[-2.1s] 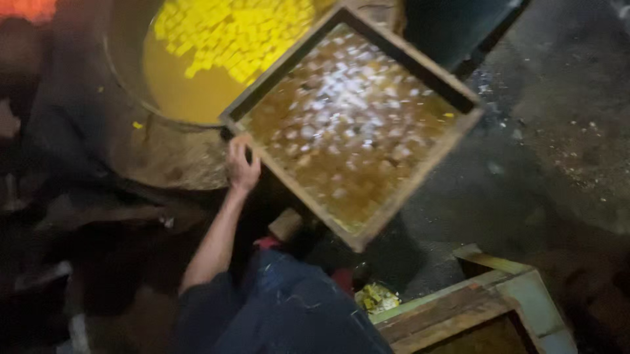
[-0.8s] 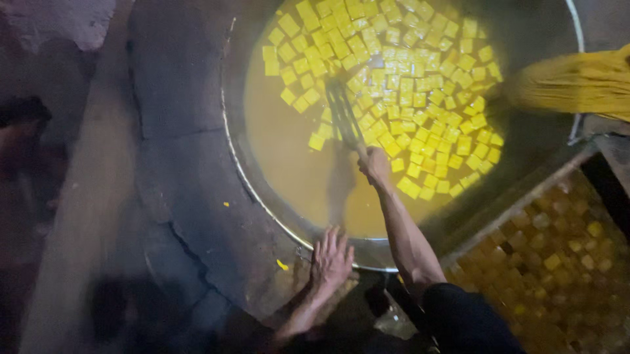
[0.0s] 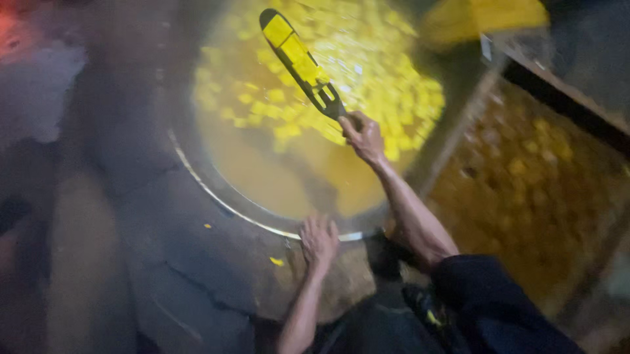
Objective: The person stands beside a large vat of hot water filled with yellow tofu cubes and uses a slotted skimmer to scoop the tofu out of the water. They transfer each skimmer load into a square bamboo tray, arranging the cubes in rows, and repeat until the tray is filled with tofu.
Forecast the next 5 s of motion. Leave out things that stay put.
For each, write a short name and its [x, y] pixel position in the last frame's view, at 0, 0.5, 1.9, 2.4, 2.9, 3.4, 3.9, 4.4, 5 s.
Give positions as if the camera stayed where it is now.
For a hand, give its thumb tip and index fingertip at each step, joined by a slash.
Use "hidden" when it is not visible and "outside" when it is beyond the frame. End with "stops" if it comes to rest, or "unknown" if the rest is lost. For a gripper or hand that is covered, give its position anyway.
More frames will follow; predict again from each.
slotted skimmer: [305, 69] [464, 237] outside outside [601, 231] [313, 126] [300, 71] [267, 31] [492, 231]
bunch of yellow tofu cubes: [295, 51] [468, 236] [414, 235] stops
yellow tofu piece: hidden [478, 244] [455, 258] outside hidden hidden hidden hidden hidden
bunch of yellow tofu cubes: hidden hidden hidden hidden hidden hidden hidden [255, 11] [517, 244]
left hand: [333, 221]/[323, 214] [331, 245]/[327, 238] [457, 266]/[456, 250] outside/[548, 350] [356, 240]/[350, 232] [329, 224]/[314, 211] [334, 230]/[320, 220] [329, 230]/[318, 224] [315, 230]/[308, 224]
right hand: [341, 118]/[342, 120] [498, 277]/[507, 269] outside outside [548, 296]/[547, 292] [330, 147]/[330, 159] [295, 76]/[308, 80] [291, 70]/[293, 76] [534, 277]/[544, 272]

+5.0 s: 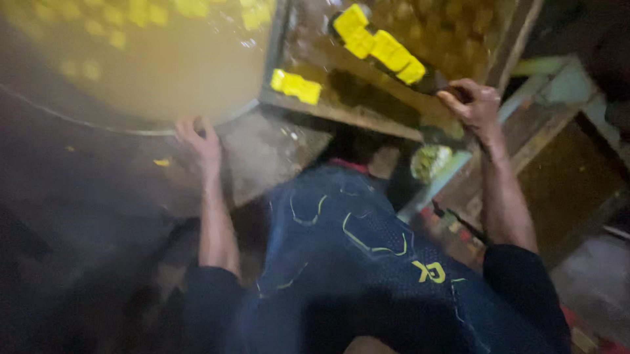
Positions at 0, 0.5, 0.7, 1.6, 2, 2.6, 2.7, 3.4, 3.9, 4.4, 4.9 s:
slotted skimmer: [394, 59] [367, 87] [366, 72] [421, 99] [445, 92] [366, 31] outside outside outside [425, 91] [442, 108]
bunch of yellow tofu cubes: [295, 87] [295, 87] [295, 87] [311, 88] [297, 83] stops
bunch of yellow tofu cubes: [379, 45] [367, 93] [362, 101] [362, 101] [349, 99] [340, 95] [369, 101] stops
bunch of yellow tofu cubes: hidden hidden hidden hidden hidden hidden hidden outside outside [416, 83] [419, 116]
left hand: [206, 119]/[197, 116] [279, 100]/[273, 91] [279, 68]/[276, 51] [291, 68]/[291, 53] [388, 120]/[389, 112] [336, 105]/[340, 95] [273, 96]/[267, 85] [235, 113]/[224, 95] [234, 100]/[211, 92] [306, 93]/[301, 75] [382, 105]/[385, 88]
right hand: [440, 95]/[451, 86] [420, 109]/[429, 98] [412, 107]/[417, 96] [460, 146]/[469, 136] [465, 152]/[474, 144] [382, 68]/[380, 59] [302, 28]/[297, 32] outside outside [472, 123]/[482, 116] [490, 138]/[504, 133]

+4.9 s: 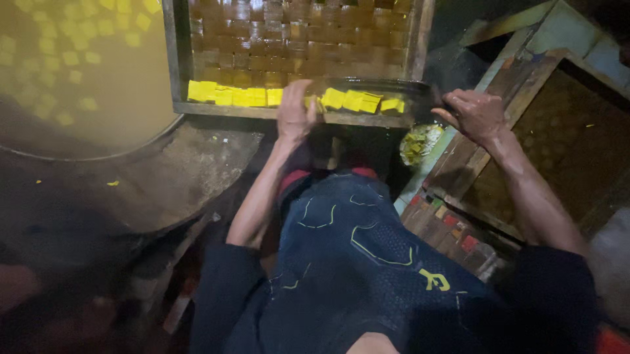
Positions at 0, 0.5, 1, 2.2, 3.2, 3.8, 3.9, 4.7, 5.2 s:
slotted skimmer: [379, 88] [422, 27] [414, 26] outside outside [83, 19] [76, 12] outside outside
bunch of yellow tofu cubes: [359, 101] [348, 100] [361, 105] [308, 76] stops
bunch of yellow tofu cubes: hidden hidden hidden hidden outside [100, 25] [92, 19] outside outside
left hand: [313, 97]/[309, 79] [393, 104]/[396, 82] [339, 100]/[342, 74] outside [202, 122]/[183, 115] [199, 118]/[184, 112] stops
right hand: [436, 112]/[453, 104] [428, 85]/[437, 80] [398, 85]/[416, 84] [378, 52]/[395, 52] outside [114, 30]/[127, 29] [106, 26]/[120, 25] outside outside/[152, 5]

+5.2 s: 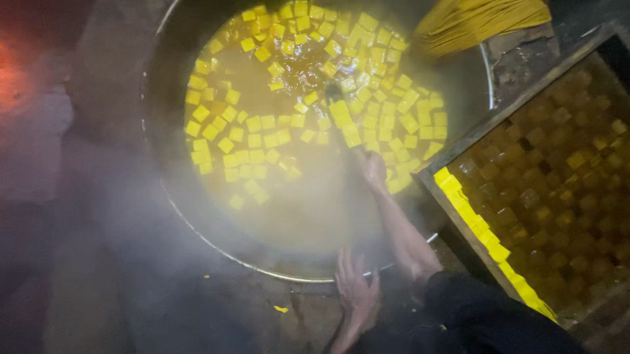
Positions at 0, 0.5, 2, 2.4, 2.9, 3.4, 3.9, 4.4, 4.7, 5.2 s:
slotted skimmer: [343, 118] [322, 48] [595, 193] [325, 191] [271, 170] [277, 164] [281, 147] [334, 64] [477, 153] [529, 246]
bunch of yellow tofu cubes: [345, 122] [321, 44] [456, 183] [468, 191] stops
bunch of yellow tofu cubes: hidden hidden hidden hidden [252, 179] [288, 170] [279, 145] [332, 59] [473, 145] [501, 252]
left hand: [377, 268]/[360, 255] [369, 262]/[352, 250] [486, 215]/[494, 191] [334, 253]/[312, 239] [345, 269]/[319, 254] [349, 268]/[327, 253] [345, 274]/[324, 256] [338, 260]/[314, 246] [331, 260]/[314, 247] [423, 254]/[424, 240]
right hand: [352, 143]/[363, 150] [339, 97]/[339, 103] [561, 254]/[559, 249] [368, 216]/[375, 211] [293, 171]/[299, 163] [315, 187]/[319, 180] [287, 166]/[292, 169] [347, 127]/[347, 130] [506, 217]/[506, 211] [546, 304]/[558, 302]

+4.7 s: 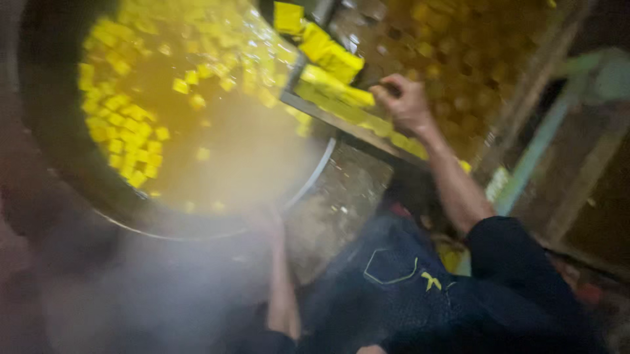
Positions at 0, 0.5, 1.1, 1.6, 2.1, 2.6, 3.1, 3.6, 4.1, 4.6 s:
slotted skimmer: [325, 49] [424, 109] [448, 136] [403, 86] [207, 152] [107, 133] [277, 72] [483, 119] [500, 121] [466, 91]
bunch of yellow tofu cubes: [319, 43] [406, 126] [413, 128] hidden hidden hidden hidden [404, 123] [404, 123] hidden
bunch of yellow tofu cubes: hidden hidden hidden hidden hidden [99, 127] [264, 62] [480, 112] [461, 143] [435, 138]
left hand: [275, 203]/[258, 200] [326, 160]/[317, 148] [402, 117]/[411, 105] [303, 160]/[294, 149] [267, 203]/[247, 199] [281, 209]/[263, 209] [265, 202]/[253, 201] [303, 179]/[296, 173] [446, 154]/[441, 137] [454, 170]/[451, 156]
right hand: [376, 94]/[380, 88] [458, 151]/[470, 145] [486, 179]/[497, 173] [425, 157]/[429, 150] [231, 158]/[245, 153] [139, 145]/[151, 142] [340, 110]/[343, 104] [531, 161]/[539, 154] [537, 171]/[550, 168] [484, 153]/[484, 155]

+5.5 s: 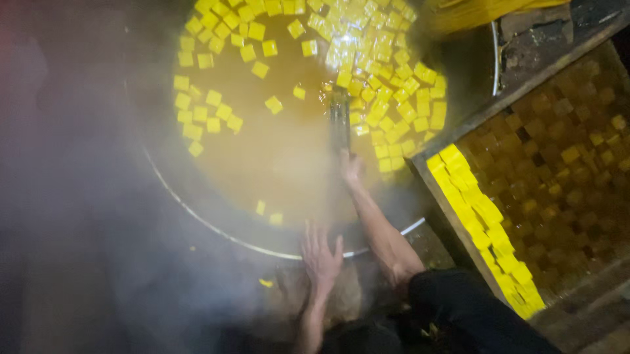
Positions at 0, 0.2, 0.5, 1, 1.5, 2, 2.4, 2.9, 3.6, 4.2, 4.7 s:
slotted skimmer: [340, 118] [342, 74] [371, 32] [483, 113] [486, 164] [535, 169] [366, 135] [250, 138] [376, 108] [514, 209] [535, 214]
bunch of yellow tofu cubes: hidden [347, 51] [375, 15] [492, 114] [479, 163] [467, 151] [474, 159] stops
bunch of yellow tofu cubes: hidden hidden hidden hidden hidden hidden hidden [213, 107] [369, 99] [500, 198] [498, 214]
left hand: [339, 238]/[323, 223] [339, 238]/[324, 224] [337, 235]/[322, 222] [320, 227]/[311, 216] [376, 214]/[374, 204] [492, 181]/[494, 156] [335, 216]/[323, 205] [325, 246]/[305, 230] [311, 239]/[295, 227] [364, 218]/[364, 208] [492, 189]/[508, 170]
right hand: [339, 135]/[349, 137] [334, 88]/[338, 100] [357, 68]/[360, 76] [493, 192]/[492, 187] [505, 215]/[513, 215] [529, 231]/[537, 230] [398, 201]/[400, 196] [259, 148]/[272, 147] [413, 171]/[413, 162] [525, 260]/[536, 258] [530, 272]/[537, 269]

